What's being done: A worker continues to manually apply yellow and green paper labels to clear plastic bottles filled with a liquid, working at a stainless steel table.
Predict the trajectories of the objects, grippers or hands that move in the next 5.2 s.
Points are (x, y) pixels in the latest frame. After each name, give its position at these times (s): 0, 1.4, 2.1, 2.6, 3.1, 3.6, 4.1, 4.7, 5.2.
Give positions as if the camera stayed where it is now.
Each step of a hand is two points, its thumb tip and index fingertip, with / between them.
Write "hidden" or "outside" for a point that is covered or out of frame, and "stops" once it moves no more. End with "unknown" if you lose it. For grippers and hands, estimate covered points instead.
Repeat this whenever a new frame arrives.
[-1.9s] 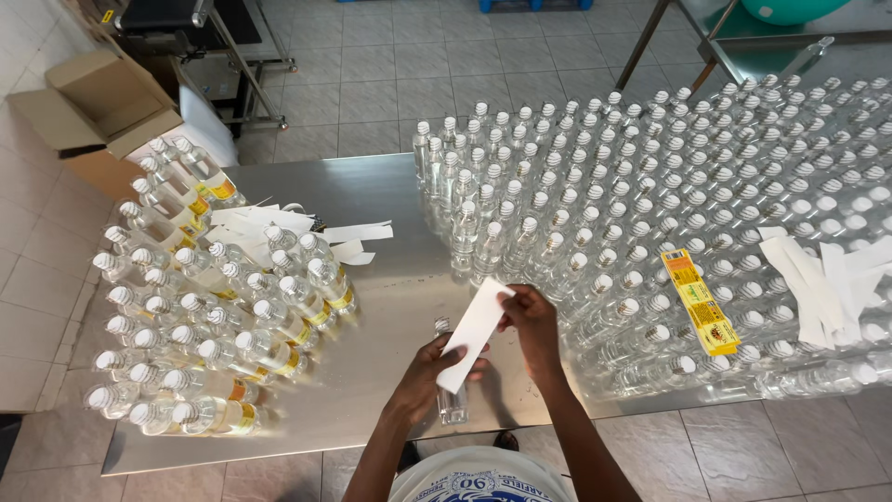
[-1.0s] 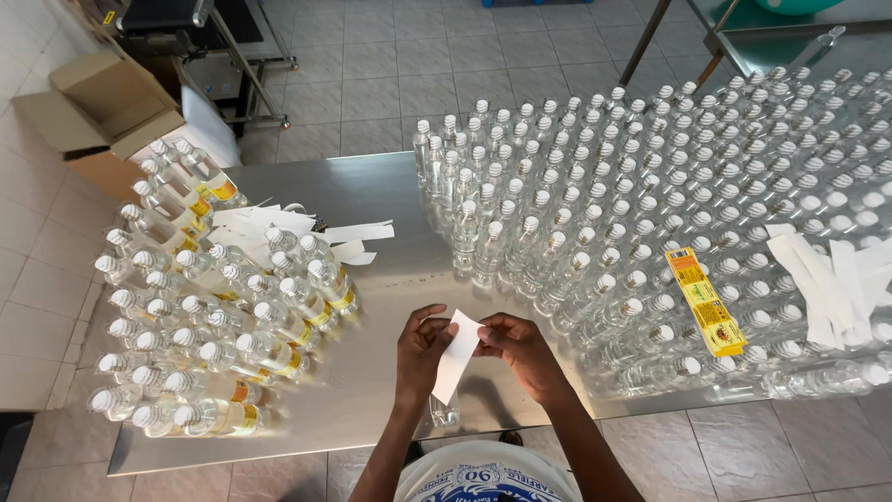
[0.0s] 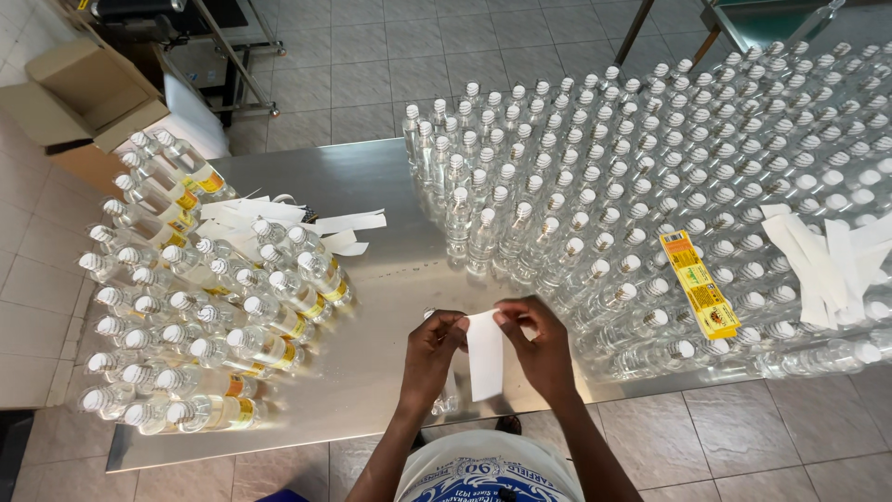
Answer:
yellow and green label: (485, 356) (468, 305) (490, 347) (523, 360) (520, 342) (499, 327) (489, 355) (485, 329) (485, 345)
white backing paper strip: (485, 356) (468, 306) (489, 349) (523, 362) (520, 343) (504, 320) (485, 346) (482, 331) (484, 349)
left hand: (464, 321)/(470, 320) (404, 307)/(409, 303) (489, 328)/(489, 303) (491, 327)/(495, 323) (496, 325)/(497, 320) (487, 325)/(490, 313) (460, 313)/(452, 291) (417, 334)/(449, 307) (478, 328)/(502, 322)
right hand: (495, 314)/(497, 303) (519, 337)/(531, 297) (521, 328)/(527, 315) (524, 318)/(530, 307) (495, 338)/(496, 310) (526, 319)/(523, 309) (566, 315)/(563, 303) (521, 317)/(518, 314) (490, 344)/(486, 334)

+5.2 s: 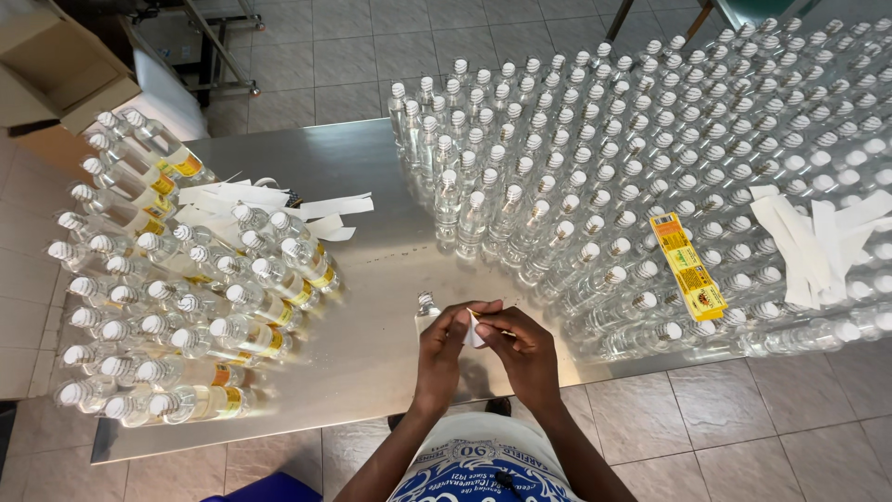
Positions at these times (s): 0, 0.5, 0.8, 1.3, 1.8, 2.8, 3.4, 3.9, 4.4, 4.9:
yellow and green label: (474, 330) (477, 318) (449, 361) (552, 298) (499, 327) (434, 355) (438, 364) stops
white backing paper strip: (474, 333) (429, 314) (426, 339) (411, 328) (224, 175) (241, 185) stops
left hand: (467, 314)/(491, 307) (381, 296)/(388, 285) (417, 291)/(426, 282) (377, 319)/(368, 300) (212, 200)/(217, 170) (427, 373)/(427, 378) (431, 371)/(427, 386) (431, 372)/(427, 383) (431, 374)/(427, 383) (426, 372)/(420, 370)
right hand: (479, 329)/(475, 319) (521, 315)/(526, 292) (478, 348)/(468, 330) (620, 298)/(627, 289) (557, 327)/(561, 313) (471, 350)/(473, 347) (466, 358)/(476, 354) (466, 360)/(477, 356) (467, 361)/(478, 357) (459, 364)/(472, 347)

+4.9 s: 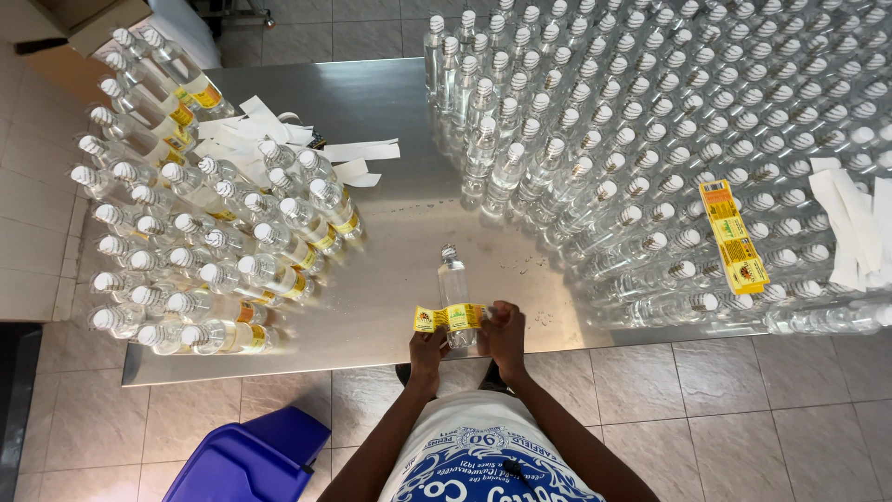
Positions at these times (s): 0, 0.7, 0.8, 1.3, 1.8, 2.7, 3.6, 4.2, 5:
clear plastic bottle with white cap: (454, 297) (445, 289) (443, 288) (465, 251) (446, 294) (270, 331) (270, 301) stops
yellow and green label: (453, 318) (438, 307) (436, 306) (448, 269) (435, 312) hidden (286, 304) stops
clear plastic bottle with white cap: (505, 176) (505, 176) (505, 176) (505, 176) (505, 176) (505, 176) (505, 176) (505, 176) (469, 282)
yellow and green label: hidden hidden hidden hidden hidden hidden (732, 215) (464, 273) (407, 292)
left hand: (447, 324)/(440, 321) (442, 311)/(437, 315) (440, 312)/(435, 316) (462, 319)/(440, 285) (454, 324)/(428, 287) (309, 328)/(255, 337) (337, 324)/(334, 317) (458, 272)/(460, 269) (390, 292)/(403, 293)
right hand: (480, 318)/(494, 303) (424, 304)/(458, 284) (435, 304)/(456, 288) (447, 290)/(465, 251) (437, 328)/(447, 257) (445, 310)/(436, 295) (729, 241)/(750, 228) (513, 265)/(516, 239) (457, 277)/(473, 272)

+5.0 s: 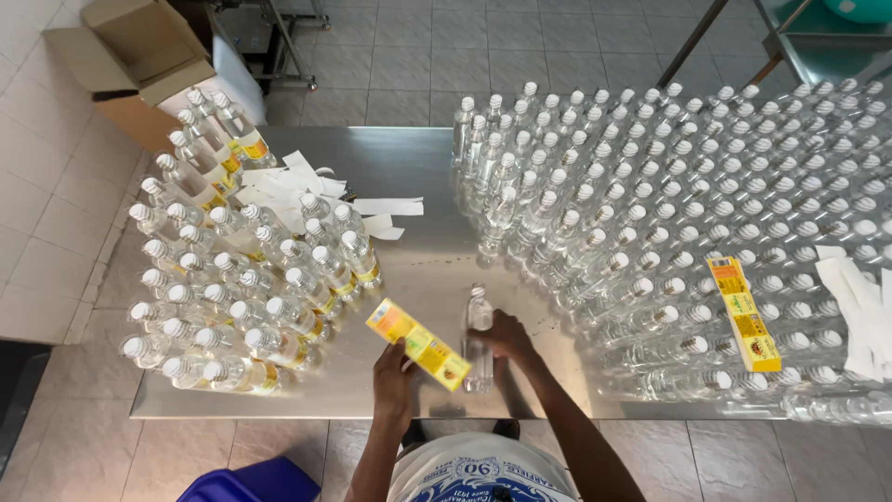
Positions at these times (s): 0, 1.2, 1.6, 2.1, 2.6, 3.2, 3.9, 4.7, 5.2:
clear plastic bottle with white cap: (478, 339) (474, 365) stops
yellow and green label: (418, 344) (496, 366) (520, 374) (522, 357) (513, 353) (494, 349) (498, 335) (500, 340) (585, 333)
white backing paper strip: hidden (494, 365) (517, 373) (519, 356) (506, 343) (488, 343) (496, 334) (467, 338) (435, 315)
left hand: (402, 343)/(414, 345) (478, 330)/(481, 323) (484, 330)/(491, 327) (493, 333)/(499, 331) (502, 336)/(505, 335) (469, 315)/(471, 307) (444, 339)/(460, 313) (448, 317)/(454, 312) (397, 289)/(413, 289)
right hand: (467, 333)/(483, 329) (501, 335)/(502, 308) (515, 333)/(528, 302) (519, 337)/(518, 319) (521, 340)/(517, 325) (574, 332)/(574, 314) (539, 325)/(535, 319) (530, 335)/(525, 329) (628, 347)/(629, 341)

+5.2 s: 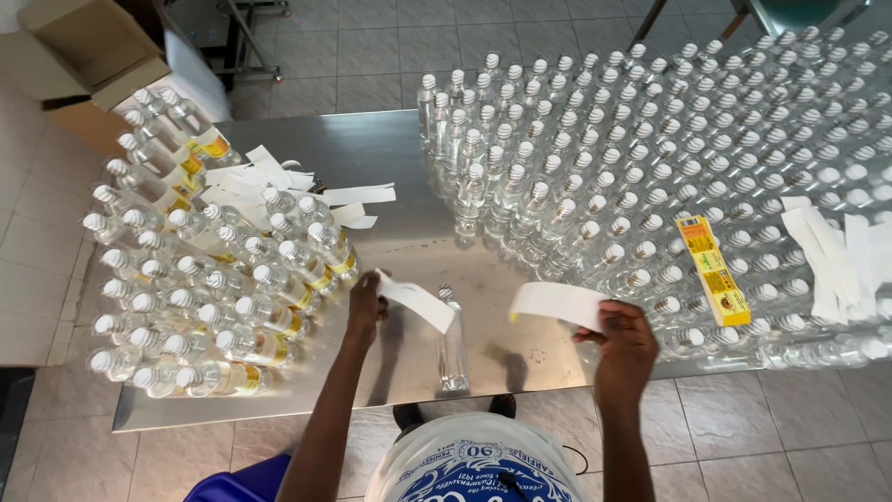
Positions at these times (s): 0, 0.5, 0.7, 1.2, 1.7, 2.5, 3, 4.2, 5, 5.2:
clear plastic bottle with white cap: (450, 343) (450, 343) (450, 343) (450, 343) (450, 343) (450, 343) (450, 343) (450, 343) (432, 330) (432, 314)
yellow and green label: (560, 304) (536, 328) (506, 315) (498, 310) (487, 299) (454, 356) (455, 364) (450, 363) (426, 347) (428, 339)
white backing paper strip: (417, 300) (255, 158) (269, 170) stops
left hand: (374, 278)/(391, 276) (223, 121)/(237, 111) (269, 159)/(215, 122) (493, 346)/(453, 315) (464, 333)/(446, 307) (430, 363)/(414, 358) (438, 362)/(413, 351) (436, 362)/(411, 347) (423, 344)/(394, 340) (409, 354)/(385, 333)
right hand: (603, 314)/(603, 308) (560, 324)/(557, 312) (542, 317)/(535, 307) (544, 310)/(529, 298) (539, 322)/(535, 300) (493, 347)/(496, 344) (485, 351)/(492, 356) (473, 359)/(488, 355) (431, 336)/(431, 338) (437, 333)/(441, 322)

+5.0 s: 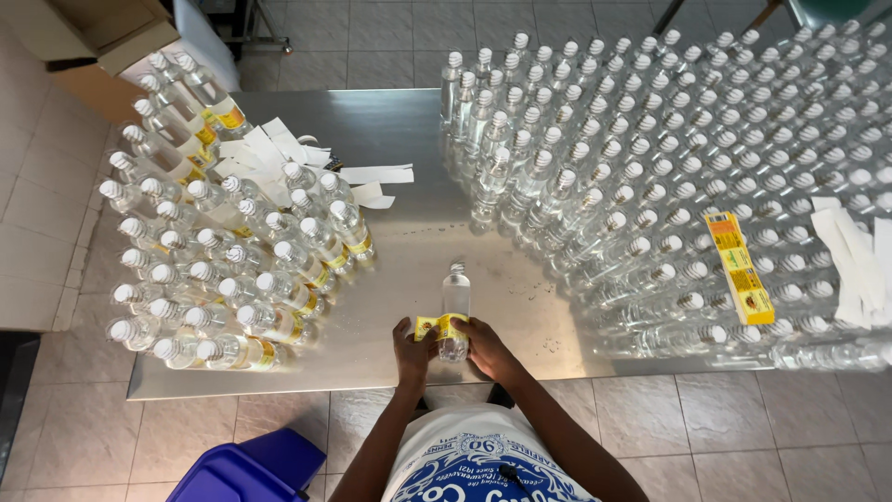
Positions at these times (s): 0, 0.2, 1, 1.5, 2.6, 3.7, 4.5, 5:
clear plastic bottle with white cap: (454, 311) (459, 296) (378, 322) (333, 284) stops
yellow and green label: (445, 328) (451, 320) (387, 333) hidden (342, 287) stops
yellow and green label: hidden hidden hidden hidden (684, 233) (748, 260) (506, 282) (411, 329)
left hand: (437, 325)/(407, 320) (424, 334)/(400, 312) (404, 326)/(377, 316) (359, 295)/(320, 298) (558, 304)/(557, 290) (566, 313)/(567, 306) (506, 282)/(507, 281) (406, 327)/(410, 324)
right hand: (446, 318)/(445, 319) (454, 315)/(457, 304) (439, 339)/(430, 310) (603, 306)/(598, 293) (676, 262)/(697, 250) (751, 272)/(780, 258) (556, 267)/(558, 253) (559, 220)/(596, 206)

